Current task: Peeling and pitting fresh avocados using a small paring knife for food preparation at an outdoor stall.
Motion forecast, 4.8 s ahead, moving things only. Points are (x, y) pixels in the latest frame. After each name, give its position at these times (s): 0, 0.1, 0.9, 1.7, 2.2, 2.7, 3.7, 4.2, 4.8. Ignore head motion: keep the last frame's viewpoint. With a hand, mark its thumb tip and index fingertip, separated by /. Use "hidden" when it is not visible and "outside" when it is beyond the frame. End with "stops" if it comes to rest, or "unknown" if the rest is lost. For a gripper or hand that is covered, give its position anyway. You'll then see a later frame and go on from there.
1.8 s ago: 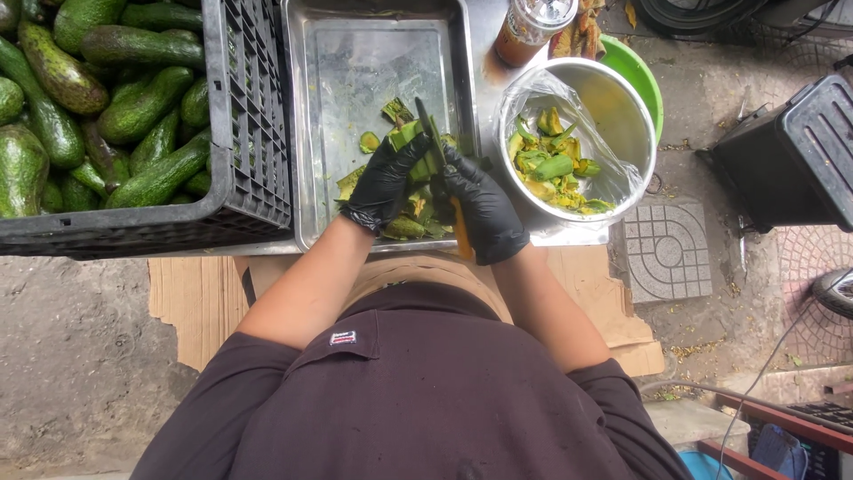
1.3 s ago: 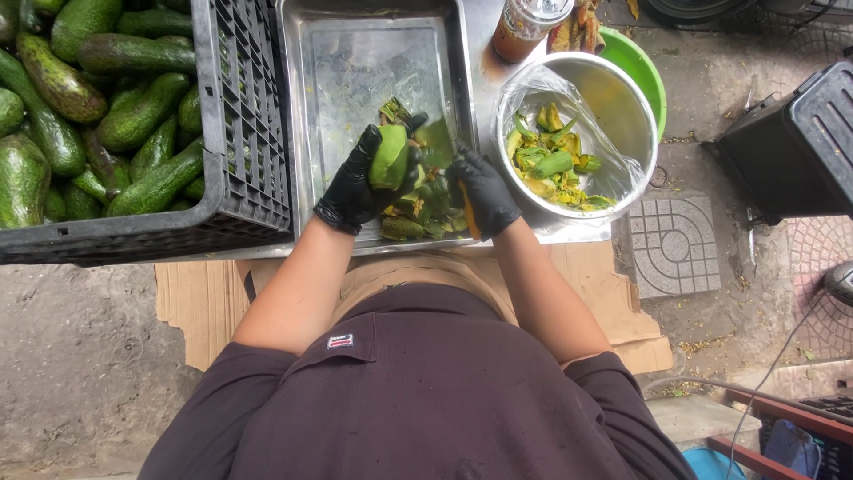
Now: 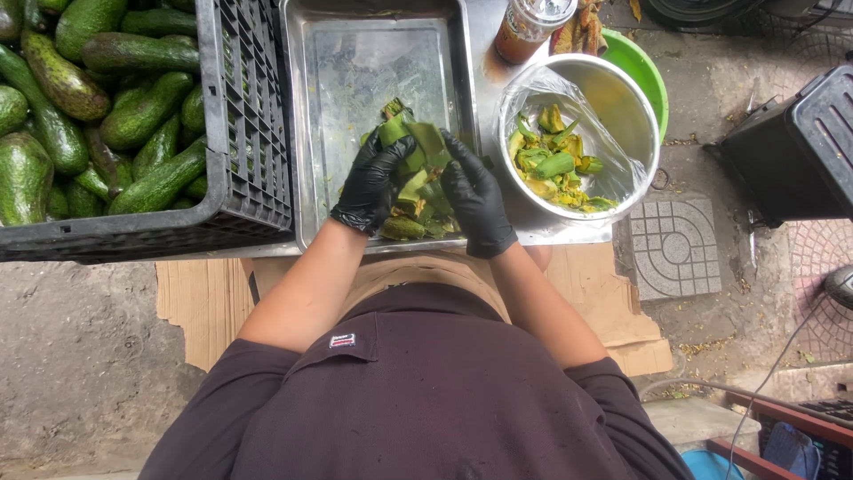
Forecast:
paring knife with orange handle: hidden hidden (423, 156) (436, 175) (464, 177) (484, 184) (428, 176) (426, 176) (424, 170)
left hand: (403, 142)/(408, 128) (403, 145)/(406, 126) (377, 131)/(388, 110) (413, 156)/(410, 127) (394, 157)/(401, 143) (412, 164)/(429, 142) (404, 155)/(392, 90) (407, 160)/(396, 94) (411, 166)/(411, 106)
right hand: (446, 171)/(442, 140) (453, 165)/(450, 135) (427, 178)/(425, 141) (445, 172)/(433, 157) (473, 161)/(466, 188) (487, 170)/(477, 168) (439, 193)/(428, 157) (429, 190)/(423, 149) (425, 180)/(421, 149)

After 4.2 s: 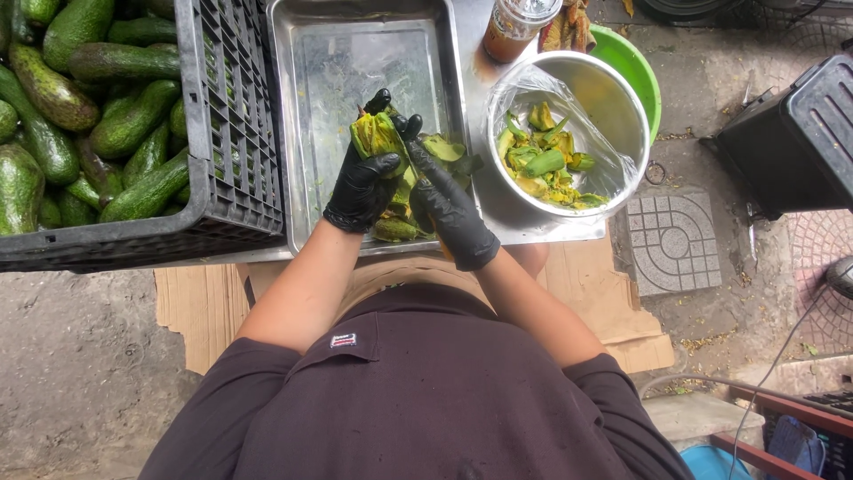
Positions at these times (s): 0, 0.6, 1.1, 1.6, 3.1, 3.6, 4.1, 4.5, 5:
paring knife with orange handle: (417, 176) (416, 170) (463, 194) (539, 198) (523, 168) (537, 174) (599, 180) (487, 185) (465, 204)
green avocado: (377, 140) (385, 149) (411, 135) (424, 138) (518, 154) (523, 139) (544, 125) hidden hidden
left hand: (397, 161)/(386, 94) (402, 166)/(400, 106) (420, 143)/(420, 106) (425, 140)/(427, 121) (516, 128)/(537, 111) (529, 135)/(543, 107) (546, 119)/(548, 92) (399, 106)/(405, 86) (399, 186)/(412, 169)
right hand: (421, 190)/(414, 148) (417, 179)/(413, 148) (464, 163)/(461, 139) (553, 163)/(539, 169) (521, 180)/(523, 151) (546, 174)/(541, 152) (621, 163)/(598, 179) (507, 188)/(496, 176) (470, 197)/(455, 177)

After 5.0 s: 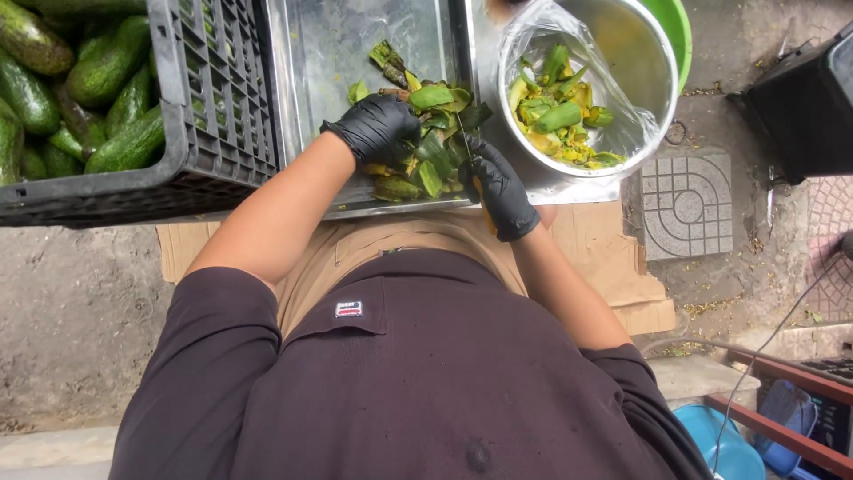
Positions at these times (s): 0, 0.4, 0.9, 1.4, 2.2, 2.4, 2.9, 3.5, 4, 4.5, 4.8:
paring knife with orange handle: (473, 167) (491, 138) (631, 124) (654, 115) (641, 126) (635, 131) (644, 121) (640, 121) (641, 167) (675, 174) (613, 187)
strip of avocado peel: hidden (456, 101) (541, 118) (595, 119) (599, 75) (587, 75) (608, 85) (608, 87) (508, 116) (412, 135) (412, 135)
avocado chunk with pit: (431, 97) (431, 97) (431, 97) (431, 97) (431, 97) (431, 97) (431, 97) (431, 97) (431, 97) (431, 97) (450, 93)
left hand: (403, 147)/(417, 128) (459, 93)/(455, 79) (565, 87)/(565, 87) (634, 85)/(643, 80) (637, 49)/(649, 42) (623, 43)/(632, 39) (643, 65)/(647, 63) (643, 64)/(647, 60) (549, 87)/(556, 78) (410, 65)/(406, 60) (434, 92)/(447, 64)
right hand: (479, 159)/(464, 137) (504, 179)/(505, 143) (650, 135)/(620, 109) (672, 130)/(658, 108) (639, 143)/(618, 125) (647, 141)/(631, 119) (654, 138)/(641, 114) (651, 138)/(639, 116) (655, 181)/(640, 162) (680, 208)/(670, 174) (624, 207)/(627, 167)

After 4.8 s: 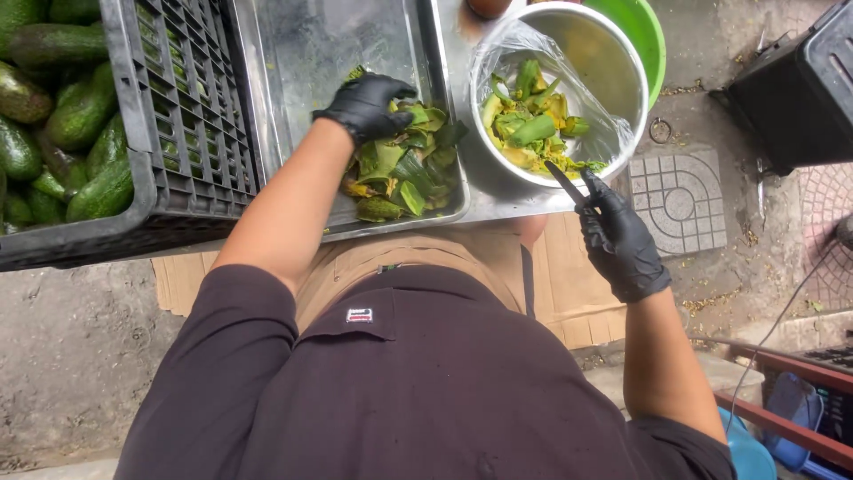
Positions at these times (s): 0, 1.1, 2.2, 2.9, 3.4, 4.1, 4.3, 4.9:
paring knife with orange handle: (576, 196) (481, 194) (510, 201) (523, 169) (515, 149) (577, 158) (566, 102) (479, 78)
avocado chunk with pit: (413, 113) (405, 97) (425, 96) (499, 108) (512, 103) (515, 102) (522, 124) (429, 115)
left hand: (398, 112)/(409, 84) (389, 50)/(420, 58) (405, 100)/(429, 77) (501, 129)/(501, 68) (510, 120)/(511, 77) (515, 110)/(520, 84) (515, 139)/(519, 105) (411, 94)/(424, 84)
right hand: (588, 214)/(587, 175) (479, 203)/(480, 180) (521, 192)/(502, 179) (542, 161)/(511, 137) (505, 167)/(523, 124) (573, 158)/(602, 130) (555, 120)/(556, 98) (454, 94)/(450, 93)

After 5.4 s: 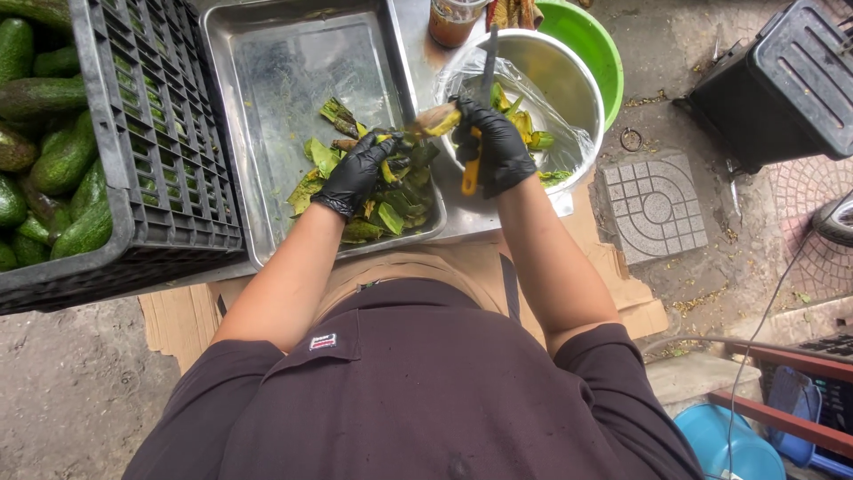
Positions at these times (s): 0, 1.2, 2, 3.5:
paring knife with orange handle: (482, 107) (495, 157) (511, 143) (386, 146)
avocado chunk with pit: (435, 121) (477, 128) (477, 137) hidden
left hand: (382, 137)/(395, 132) (464, 119)/(485, 112) (465, 123)/(473, 122) (229, 147)/(342, 117)
right hand: (463, 106)/(454, 107) (510, 176)/(506, 153) (521, 163)/(513, 132) (403, 171)/(385, 142)

